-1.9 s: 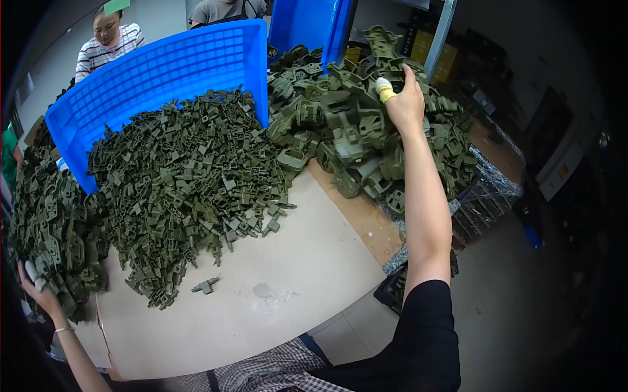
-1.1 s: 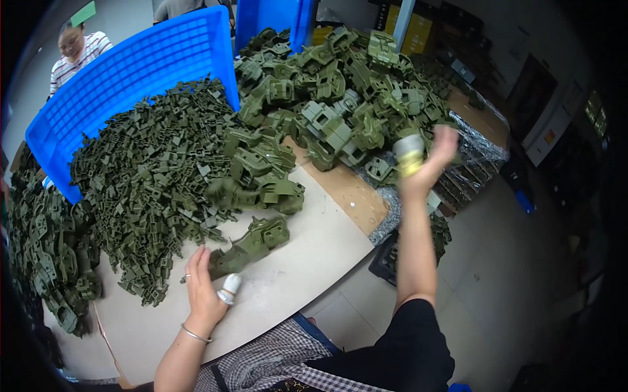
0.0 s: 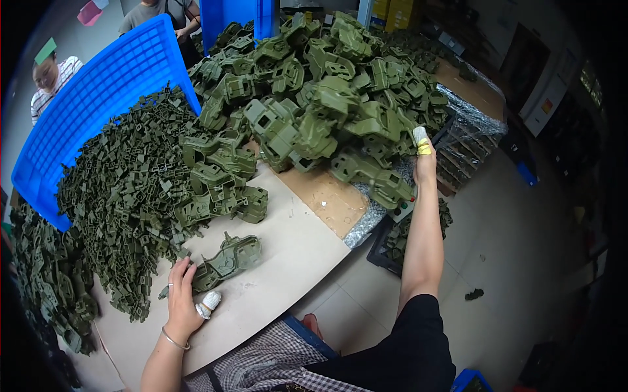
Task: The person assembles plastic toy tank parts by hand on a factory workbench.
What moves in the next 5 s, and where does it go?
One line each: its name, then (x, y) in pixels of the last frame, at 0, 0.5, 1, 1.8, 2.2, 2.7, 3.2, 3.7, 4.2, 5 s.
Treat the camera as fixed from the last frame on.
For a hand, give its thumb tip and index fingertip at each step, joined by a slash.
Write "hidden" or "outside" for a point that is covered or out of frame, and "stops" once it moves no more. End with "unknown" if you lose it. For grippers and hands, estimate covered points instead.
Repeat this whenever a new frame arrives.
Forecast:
green toy vehicle half shell: (226, 263) (230, 264) (211, 267) (178, 331) (164, 349) (170, 347) (193, 363) (178, 356) (201, 360) (236, 374)
small green plastic axle piece: (171, 289) (171, 289) (171, 289) (171, 289) (171, 289) (166, 291) (171, 299) (189, 302) hidden hidden
heap of green plastic shells: (329, 113) (286, 128) (283, 137) (213, 162) stops
left hand: (215, 294)/(194, 266) (220, 296)/(201, 267) (211, 304)/(193, 282) (165, 354)/(130, 334) (140, 350)/(158, 331) (147, 344)/(169, 331) (171, 377)/(161, 346) (151, 345)/(169, 325) (205, 369)/(182, 332) (240, 387)/(243, 370)
right hand: (419, 137)/(417, 129) (336, 155)/(348, 126) (369, 170)/(371, 150) (207, 301)/(201, 289) (198, 294)/(184, 277) (190, 288)/(183, 281) (186, 300)/(181, 289) (210, 313)/(202, 301) (204, 336)/(196, 329) (228, 363)/(219, 355)

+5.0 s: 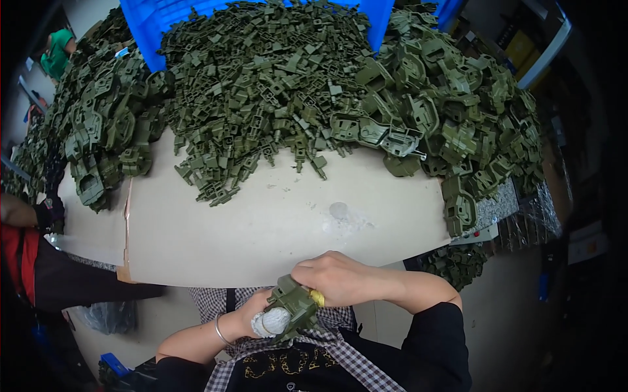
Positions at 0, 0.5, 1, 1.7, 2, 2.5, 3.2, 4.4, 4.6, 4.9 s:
green toy vehicle half shell: (292, 307) (301, 286) (281, 253) (277, 229) (316, 256) (302, 245) (213, 246) (216, 255) (212, 256) (204, 262)
green toy vehicle half shell: (381, 135) (381, 135) (381, 135) (381, 135) (381, 135) (381, 135) (370, 153) (358, 192) (374, 211) (332, 220)
left hand: (291, 322)/(299, 304) (297, 312)/(305, 289) (260, 291)/(270, 266) (233, 271)/(246, 243) (280, 304)/(257, 251) (269, 291)/(260, 246) (176, 242)/(218, 218) (184, 249)/(222, 230) (179, 252)/(217, 230) (169, 260)/(205, 235)
right hand: (306, 294)/(304, 281) (308, 280)/(305, 268) (322, 221)/(319, 207) (289, 273)/(282, 260) (286, 281)/(279, 261) (282, 271)/(271, 253) (404, 163)/(402, 158) (372, 220)/(374, 192) (393, 138)/(374, 146) (358, 168)/(371, 137)

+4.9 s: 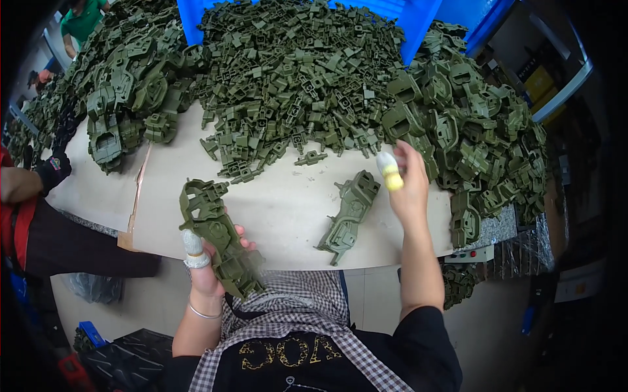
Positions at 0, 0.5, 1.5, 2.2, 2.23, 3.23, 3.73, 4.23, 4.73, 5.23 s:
green toy vehicle half shell: (220, 238) (242, 234) (243, 252) (256, 251) (256, 251) (232, 230) (276, 229) (279, 226) (305, 216) (306, 211)
green toy vehicle half shell: (349, 217) (365, 205) (283, 252) (288, 248) (288, 248) (244, 224) (281, 217) (283, 214) (310, 206) (312, 202)
left hand: (184, 231)/(224, 212) (206, 222)/(253, 214) (248, 240)/(266, 223) (263, 251)/(272, 222) (266, 252)/(272, 222) (173, 224)/(206, 188) (290, 227)/(291, 200) (278, 219)/(284, 193) (259, 234)/(261, 193) (262, 235)/(263, 199)
right hand: (381, 171)/(397, 144) (358, 223)/(394, 186) (273, 282)/(291, 219) (274, 267)/(295, 210) (275, 267)/(295, 211) (294, 268)/(281, 228) (318, 237)/(310, 195) (323, 225)/(315, 192) (283, 225)/(275, 198) (286, 231)/(274, 197)

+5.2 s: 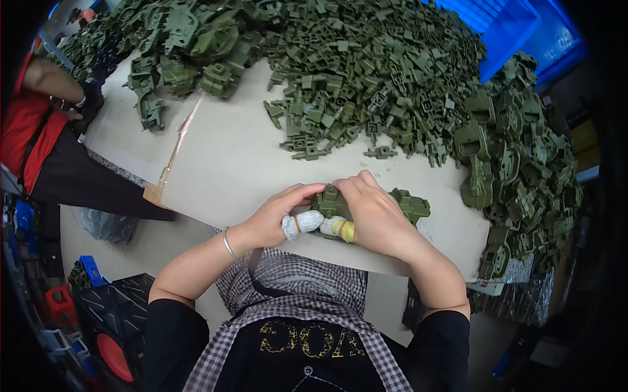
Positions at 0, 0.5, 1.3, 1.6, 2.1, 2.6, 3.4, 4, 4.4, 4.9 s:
green toy vehicle half shell: (368, 211) (313, 130) hidden hidden hidden hidden hidden hidden hidden hidden
green toy vehicle half shell: (373, 202) (313, 114) hidden hidden hidden hidden hidden hidden hidden hidden
green toy vehicle half shell: (477, 182) (474, 184) (470, 187) (387, 202) (328, 194) (311, 244) (291, 251) (320, 297) (344, 307) (332, 291)
green toy vehicle half shell: hidden hidden hidden hidden hidden (379, 234) (464, 207) stops
small green plastic axle piece: (381, 152) (381, 152) (381, 152) (381, 152) (381, 152) (381, 152) (358, 208) hidden hidden hidden
left hand: (315, 224)/(325, 186) (256, 177)/(236, 129) (191, 104)/(176, 75) (299, 200)/(317, 168) (297, 216)/(317, 186) (276, 213)/(294, 195) (267, 211)/(311, 222) (325, 293)/(335, 252) (340, 314)/(346, 299) (329, 305)/(333, 288)
right hand: (341, 226)/(339, 189) (406, 228)/(438, 185) (473, 206)/(481, 197) (413, 243)/(423, 230) (349, 248)/(399, 192) (384, 252)/(418, 209) (367, 216)/(366, 202) (356, 286)/(352, 275) (359, 283)/(355, 268) (353, 284)/(352, 273)

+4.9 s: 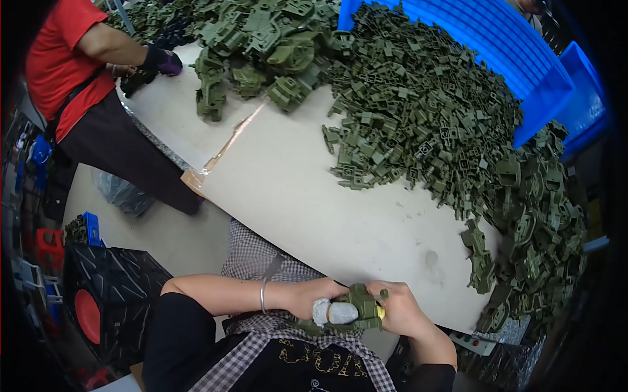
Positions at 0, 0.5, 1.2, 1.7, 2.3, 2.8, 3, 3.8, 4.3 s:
green toy vehicle half shell: (345, 311) (378, 247) (351, 216) (395, 286) (398, 263) (397, 245) (373, 226) (323, 205) (341, 224)
green toy vehicle half shell: (478, 256) (478, 256) (478, 256) (478, 256) (478, 256) (478, 256) (478, 256) (448, 258) (433, 253)
small green plastic axle piece: hidden hidden (392, 194) hidden hidden hidden (414, 213) (389, 206) (373, 202)
left hand: (339, 324)/(345, 309) (342, 271)/(357, 252) (316, 239)/(337, 231) (360, 309)/(368, 260) (366, 293)/(360, 245) (364, 273)/(359, 231) (339, 240)/(357, 214) (295, 189)/(336, 195) (317, 208)/(352, 211)
right hand: (365, 308)/(368, 297) (399, 242)/(402, 234) (369, 286)/(369, 272) (343, 282)/(347, 266) (335, 266)/(345, 247) (342, 263)/(350, 246) (355, 277)/(357, 266) (446, 289)/(479, 270) (398, 298)/(435, 270)

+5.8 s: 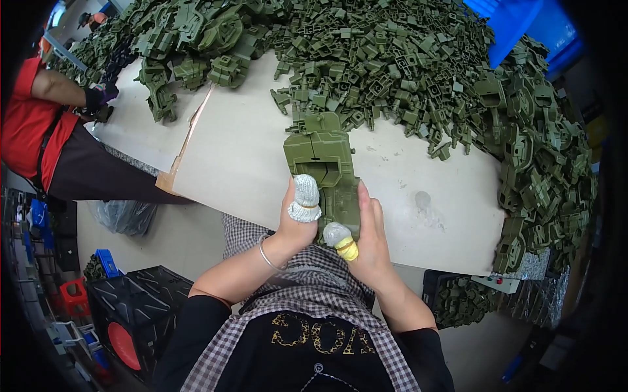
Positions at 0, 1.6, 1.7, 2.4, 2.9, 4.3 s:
green toy vehicle half shell: (307, 171) (315, 182) (320, 181) (332, 201) (356, 192) (177, 37)
green toy vehicle half shell: (337, 174) (328, 170) (332, 167) (349, 189) (366, 177) (192, 34)
left hand: (317, 182)/(324, 162) (295, 216)/(307, 190) (301, 232)/(312, 209) (357, 204)/(361, 184) (312, 189)/(324, 156) (155, 82)/(153, 69)
right hand: (332, 234)/(364, 182) (356, 219)/(364, 174) (360, 216)/(371, 170) (367, 221)/(375, 178) (397, 211)/(403, 167) (406, 210)/(427, 173)

